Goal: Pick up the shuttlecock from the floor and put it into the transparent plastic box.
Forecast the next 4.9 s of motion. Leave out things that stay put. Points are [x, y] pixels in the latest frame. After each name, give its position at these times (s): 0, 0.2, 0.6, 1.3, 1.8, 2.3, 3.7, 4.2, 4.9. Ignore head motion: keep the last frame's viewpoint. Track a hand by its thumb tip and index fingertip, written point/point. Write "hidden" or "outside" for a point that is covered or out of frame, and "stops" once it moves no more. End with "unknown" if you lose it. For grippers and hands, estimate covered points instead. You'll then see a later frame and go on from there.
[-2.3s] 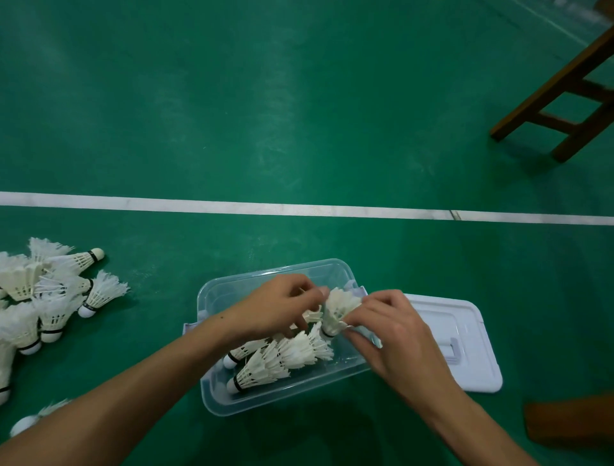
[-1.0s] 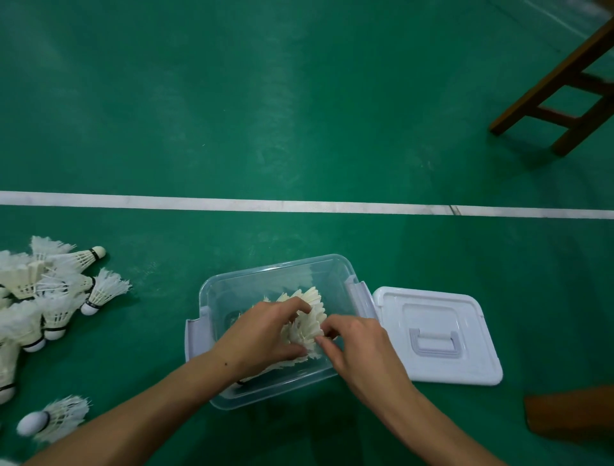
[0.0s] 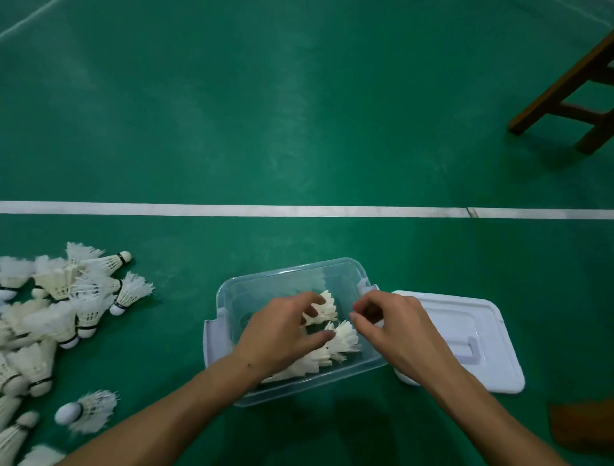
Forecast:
frayed white shuttlecock: [88, 411] [88, 411] [73, 417] [48, 426] [106, 427] [87, 369] [257, 335] hidden hidden
white feather shuttlecock: [43, 457] [43, 457] [43, 457] [43, 457] [58, 456] [84, 424] [196, 312] [274, 309] [272, 332]
left hand: [339, 332]/[327, 299] [276, 327]/[264, 309] [110, 391]/[97, 374] outside/[10, 443] [59, 452]/[50, 428] [80, 439]/[71, 412] [186, 334]/[180, 331] [270, 311]/[270, 292] [262, 339]/[258, 312]
right hand: [352, 314]/[356, 317] [309, 318]/[311, 309] [140, 361]/[145, 348] [54, 423]/[47, 402] [133, 404]/[117, 388] [97, 375]/[121, 376] [268, 323]/[278, 314] [281, 322]/[287, 315] [278, 343]/[291, 355]

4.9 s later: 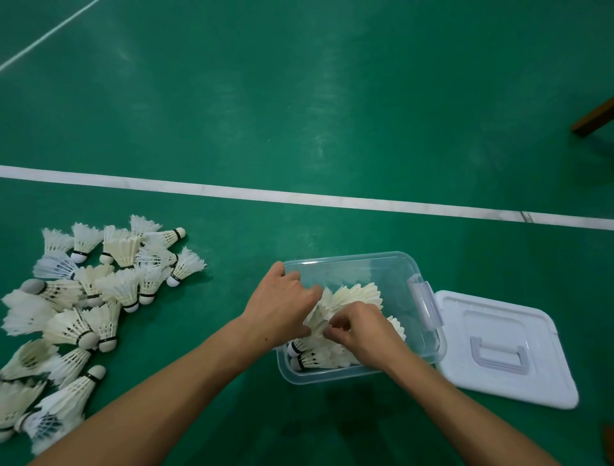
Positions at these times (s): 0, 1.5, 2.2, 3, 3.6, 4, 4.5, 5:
cream feather shuttlecock: [78, 390] [78, 390] [91, 392] [334, 254] [328, 319] [330, 315] hidden hidden
bluish white shuttlecock: [40, 426] [40, 426] [81, 412] [237, 254] [285, 258] [297, 260] [311, 253] [296, 259]
white feather shuttlecock: hidden [36, 461] [77, 445] [249, 284] [300, 284] [307, 286] [309, 292] [353, 297]
left hand: [310, 324]/[307, 297] outside/[12, 422] [103, 439]/[64, 424] [266, 300]/[242, 252] [319, 300]/[291, 259] [325, 309]/[297, 264] [334, 315]/[313, 251] [304, 275]/[296, 257]
right hand: [324, 329]/[338, 342] [70, 402]/[19, 413] [93, 389]/[86, 375] [347, 256]/[351, 256] [332, 318]/[335, 321] [342, 315]/[347, 300] [329, 301]/[328, 295] [365, 309]/[366, 310]

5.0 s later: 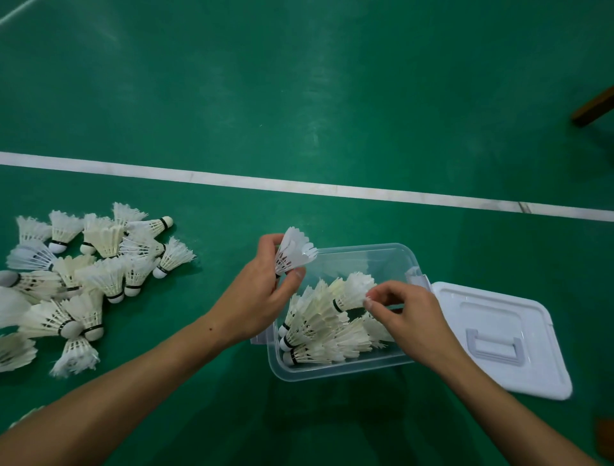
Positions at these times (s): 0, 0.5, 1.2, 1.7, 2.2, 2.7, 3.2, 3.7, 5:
bluish white shuttlecock: [294, 251] [314, 264] [387, 267] [351, 301] [355, 301] hidden hidden hidden [368, 306]
white feather shuttlecock: [353, 291] [339, 305] hidden hidden hidden hidden hidden hidden hidden
cream feather shuttlecock: [30, 410] [30, 410] [30, 410] [30, 410] [30, 410] [30, 410] [30, 410] [45, 411] [285, 247]
cream feather shuttlecock: [14, 352] [14, 352] [14, 352] [14, 352] [14, 352] [14, 352] [14, 352] [14, 352] [287, 298]
white feather shuttlecock: [75, 356] [75, 356] [75, 356] [75, 356] [75, 356] [75, 356] [75, 356] [68, 361] [409, 289]
left hand: [303, 267]/[294, 248] [322, 280]/[312, 261] [357, 318]/[346, 260] [347, 319]/[343, 276] [357, 323]/[343, 268] [217, 264]/[203, 249] [49, 364]/[24, 350] [31, 432]/[19, 382] [287, 342]/[298, 282]
right hand: [366, 303]/[368, 304] [349, 318]/[352, 308] [392, 272]/[394, 277] [352, 303]/[363, 312] [364, 299]/[369, 287] [240, 269]/[244, 260] [119, 309]/[121, 302] [65, 362]/[67, 341] [421, 283]/[421, 280]

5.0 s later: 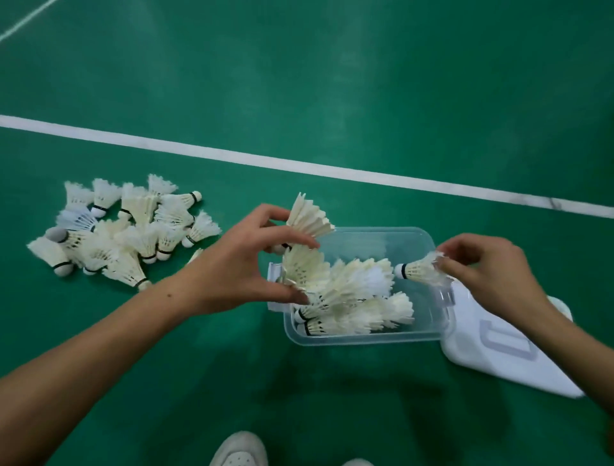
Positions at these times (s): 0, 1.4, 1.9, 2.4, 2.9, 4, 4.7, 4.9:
cream feather shuttlecock: [306, 220] [369, 246] [439, 238] [438, 255] [404, 262] hidden [398, 270] [398, 270]
cream feather shuttlecock: [305, 267] [351, 289] [367, 280] [374, 305] [368, 302] [362, 260] [324, 321] [317, 323]
left hand: [304, 301]/[317, 249] [359, 318]/[379, 272] [386, 306]/[389, 267] [391, 328]/[391, 296] [381, 325]/[386, 287] [381, 284]/[380, 237] [340, 269]/[334, 229] [337, 269]/[331, 238]
right hand: [436, 264]/[436, 261] [388, 254]/[384, 243] [453, 244]/[454, 243] [450, 262]/[450, 262] [416, 265]/[419, 268] [377, 266]/[375, 268] [329, 318]/[333, 327] [325, 325]/[328, 331]

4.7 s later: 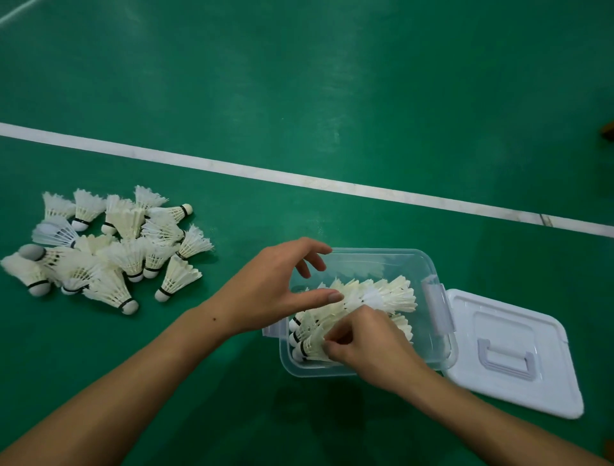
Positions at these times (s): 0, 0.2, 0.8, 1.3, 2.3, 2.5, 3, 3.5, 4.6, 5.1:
cream feather shuttlecock: [178, 278] [178, 278] [178, 278] [178, 278] [281, 273] [360, 288] [351, 333] [324, 341] hidden hidden
white feather shuttlecock: [129, 258] [129, 258] [129, 258] [129, 258] [118, 265] [132, 273] [262, 268] [305, 297] [370, 335] [345, 338]
left hand: [339, 296]/[333, 251] [337, 294]/[329, 259] [297, 279]/[286, 260] [113, 289]/[102, 282] [118, 287]/[113, 285] [137, 295]/[131, 297] [261, 300]/[259, 294] [302, 324]/[298, 321] [329, 352]/[336, 312] [333, 346]/[328, 311]
right hand: [326, 344]/[330, 352] [322, 350]/[325, 356] [322, 283]/[328, 282] [179, 273]/[187, 273] [288, 284]/[286, 255] [369, 306]/[375, 278] [364, 342]/[371, 323] [330, 354]/[339, 329] [383, 348]/[396, 349] [355, 356]/[366, 353]

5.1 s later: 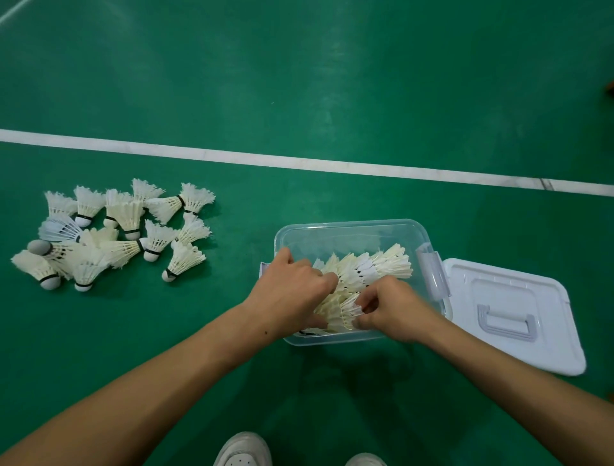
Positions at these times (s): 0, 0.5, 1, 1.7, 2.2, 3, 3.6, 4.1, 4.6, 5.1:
white feather shuttlecock: [183, 260] [183, 260] [183, 260] [192, 255] [333, 230] [358, 310] [360, 305] stops
frayed white shuttlecock: [192, 230] [192, 230] [192, 230] [192, 230] [213, 217] [329, 243] [372, 265] [381, 264] [388, 296] [377, 300]
white feather shuttlecock: [157, 240] [157, 240] [157, 240] [161, 258] [186, 262] [283, 290] [306, 304] [339, 302] [320, 301] [325, 299]
left hand: [330, 317]/[324, 284] [311, 263]/[295, 252] [146, 247]/[142, 239] [188, 235]/[208, 207] [208, 234]/[204, 229] [315, 263]/[316, 259] [357, 270]/[356, 263] [379, 270]/[391, 249] [362, 274]/[369, 254] [365, 280]/[366, 259]
right hand: [353, 326]/[363, 321] [339, 269]/[345, 266] [192, 259]/[197, 256] [198, 242]/[198, 228] [353, 233]/[356, 214] [373, 312]/[379, 297] [388, 285]/[394, 255] [392, 283]/[396, 274] [394, 306]/[404, 302] [388, 307]/[392, 299]

